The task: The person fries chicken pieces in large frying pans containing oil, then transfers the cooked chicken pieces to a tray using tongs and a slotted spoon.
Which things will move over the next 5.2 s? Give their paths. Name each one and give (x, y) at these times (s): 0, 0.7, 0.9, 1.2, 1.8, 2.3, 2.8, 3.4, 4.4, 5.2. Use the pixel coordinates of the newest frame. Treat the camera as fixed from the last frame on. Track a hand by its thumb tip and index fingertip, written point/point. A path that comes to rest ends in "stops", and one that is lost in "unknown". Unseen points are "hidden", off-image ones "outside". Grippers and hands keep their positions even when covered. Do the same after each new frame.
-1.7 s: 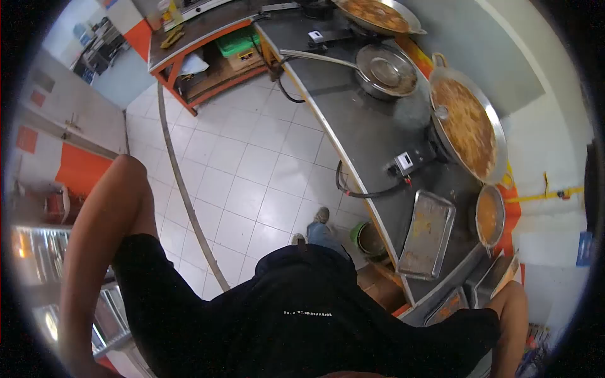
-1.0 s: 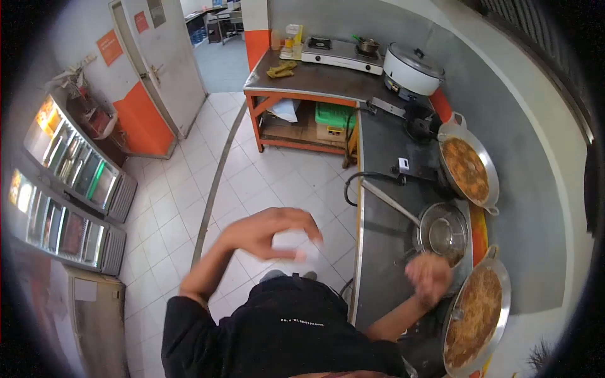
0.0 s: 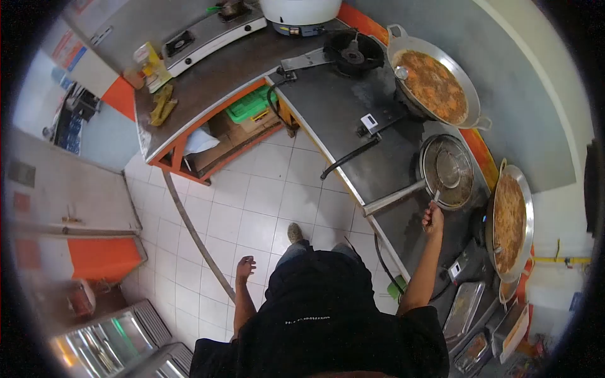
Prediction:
small fine-mesh skimmer: (448, 171) (478, 105) (459, 82) (475, 85) (436, 109) (420, 84) (441, 84) (485, 157) (450, 186) (473, 181)
batch of fried chicken pieces: (432, 86) (432, 86) (432, 86) (432, 86) (432, 86) (425, 77) (421, 75) (432, 87) stops
left hand: (253, 258)/(253, 257) (254, 218)/(256, 218) (259, 210)/(260, 211) (267, 212)/(267, 213) (268, 184)/(269, 186) (258, 169)/(258, 172) (308, 128)/(303, 136) (360, 135)/(354, 137) (366, 139)/(359, 132) (398, 164)/(392, 177)
right hand: (433, 202)/(429, 206) (480, 159)/(485, 155) (482, 128)/(483, 117) (494, 117)/(494, 108) (460, 120)/(458, 118) (439, 102)/(439, 99) (453, 110)/(457, 101) (447, 185)/(452, 188) (425, 222)/(427, 222) (435, 226)/(444, 223)

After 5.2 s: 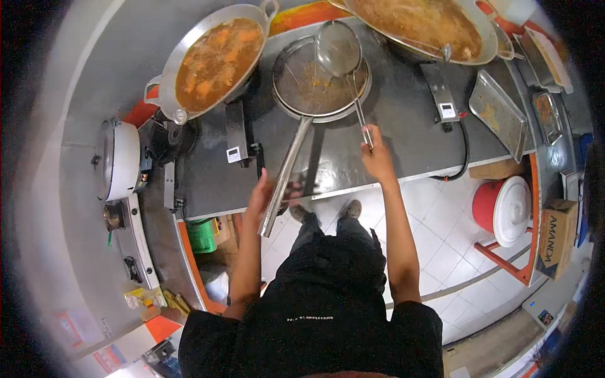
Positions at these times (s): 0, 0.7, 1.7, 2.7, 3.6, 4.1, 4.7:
small fine-mesh skimmer: (338, 50) (329, 68) (324, 37) hidden (205, 22) (193, 43) (196, 42)
large long-handled metal strainer: (317, 80) (306, 64) (137, 50) (169, 86) (192, 83) (199, 77) (202, 72)
left hand: (269, 170)/(286, 176) (260, 194)/(256, 181) (124, 167)/(138, 166) (159, 139)/(160, 137) (190, 114)/(190, 114) (209, 113)/(209, 115) (205, 107)/(205, 110)
right hand: (367, 146)/(368, 131) (383, 165)/(376, 142) (362, 171)/(366, 146) unknown

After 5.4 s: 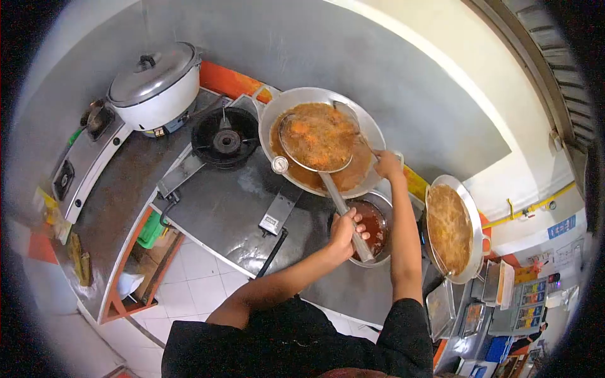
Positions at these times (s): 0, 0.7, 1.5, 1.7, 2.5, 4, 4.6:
small fine-mesh skimmer: (347, 117) (377, 127) (439, 184) (460, 198) (443, 250) (484, 215) (484, 251)
large long-handled metal strainer: (318, 138) (320, 137) (342, 160) (367, 169) (386, 236) (369, 229) (369, 229)
batch of fried chicken pieces: (318, 135) (321, 136) (349, 162) (376, 177) (394, 241) (370, 225) (370, 225)
left hand: (355, 210)/(352, 213) (349, 210)/(343, 211) (350, 262)/(348, 258) (375, 291)/(375, 287) (382, 342)/(383, 336) (275, 313)/(272, 313) (273, 322)/(270, 320)
right hand: (381, 164)/(375, 152) (401, 198)/(400, 183) (413, 266)/(420, 252) (429, 279)/(435, 265) (421, 313)/(424, 301) (468, 277)/(469, 274) (486, 281)/(488, 276)

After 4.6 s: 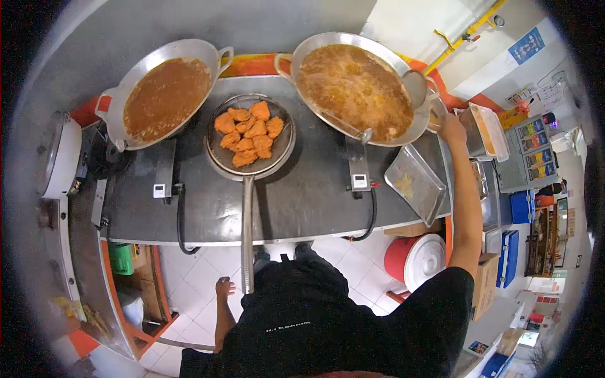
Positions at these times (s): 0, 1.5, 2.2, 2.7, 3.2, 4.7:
small fine-mesh skimmer: (414, 90) (386, 88) (371, 74) (400, 64) (376, 89) (368, 72)
left hand: (230, 278)/(229, 276) (248, 286)/(250, 286) (239, 267)/(245, 266) (249, 274)/(251, 275) (263, 282)/(263, 282) (237, 274)/(236, 272)
right hand: (442, 127)/(442, 120) (414, 130)/(414, 129) (420, 130)/(415, 119) (440, 108)/(436, 97) (421, 111)/(414, 103) (406, 117)/(406, 108)

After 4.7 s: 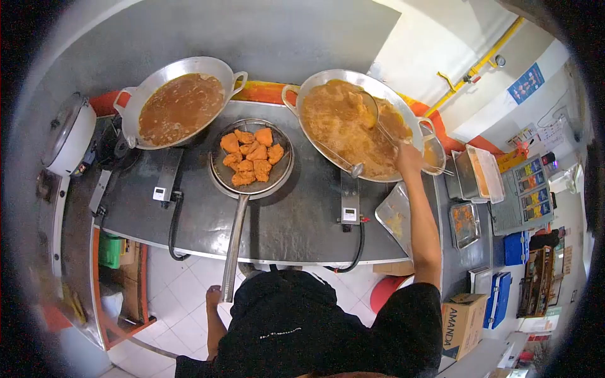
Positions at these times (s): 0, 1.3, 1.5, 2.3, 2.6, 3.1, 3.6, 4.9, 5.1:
small fine-mesh skimmer: (366, 110) (372, 114) (368, 111) (270, 133) (273, 140) (248, 146) (261, 153) (267, 148) (260, 143)
large long-handled metal strainer: (250, 159) (250, 160) (249, 162) (233, 175) (239, 168) (244, 167) (245, 170) (244, 178) (247, 184)
batch of fried chicken pieces: (251, 156) (250, 157) (249, 159) (232, 174) (238, 165) (249, 161) (245, 162) (243, 178) (245, 181)
left hand: (219, 288)/(219, 285) (240, 240)/(240, 240) (236, 245)/(234, 243) (202, 280)/(202, 271) (209, 266)/(209, 257) (227, 246)/(228, 238) (252, 250)/(252, 242) (265, 296)/(261, 285) (266, 297)/(262, 287)
right hand: (397, 155)/(398, 146) (395, 176)/(398, 164) (386, 178)/(390, 167) (327, 190)/(315, 170) (324, 190)/(313, 172) (285, 213)/(288, 195) (299, 212)/(302, 202) (318, 221)/(315, 208) (319, 222)/(316, 209)

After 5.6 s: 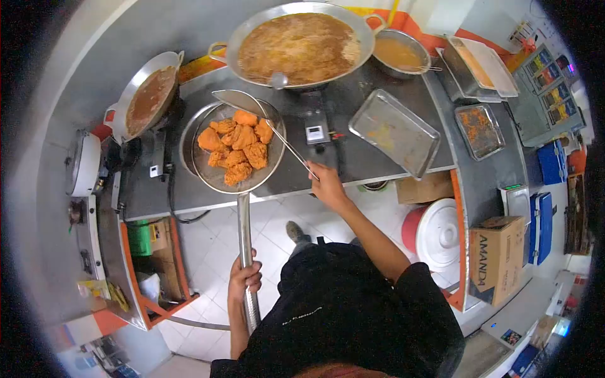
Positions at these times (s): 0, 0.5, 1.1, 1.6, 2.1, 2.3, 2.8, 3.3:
small fine-mesh skimmer: (240, 102) (413, 109) (411, 100) (397, 79) (406, 75) stops
large long-handled metal strainer: (238, 146) (417, 150) (415, 114) (422, 91) (437, 84) (440, 82) (438, 78) (438, 75)
batch of fried chicken pieces: (235, 146) (417, 147) (415, 111) (422, 89) (440, 83) (443, 82) stops
left hand: (258, 267)/(254, 254) (409, 242)/(404, 235) (421, 182)/(416, 180) (440, 154)/(432, 153) (464, 135)/(450, 133) (467, 132)/(455, 129) (468, 130)/(452, 124) (470, 132)/(449, 121)
right hand: (316, 176)/(309, 163) (442, 184)/(440, 173) (441, 154)/(441, 153) (433, 132)/(430, 125) (438, 121)/(434, 116) (440, 118)/(436, 113) (439, 114)/(436, 112) (440, 113)/(437, 108)

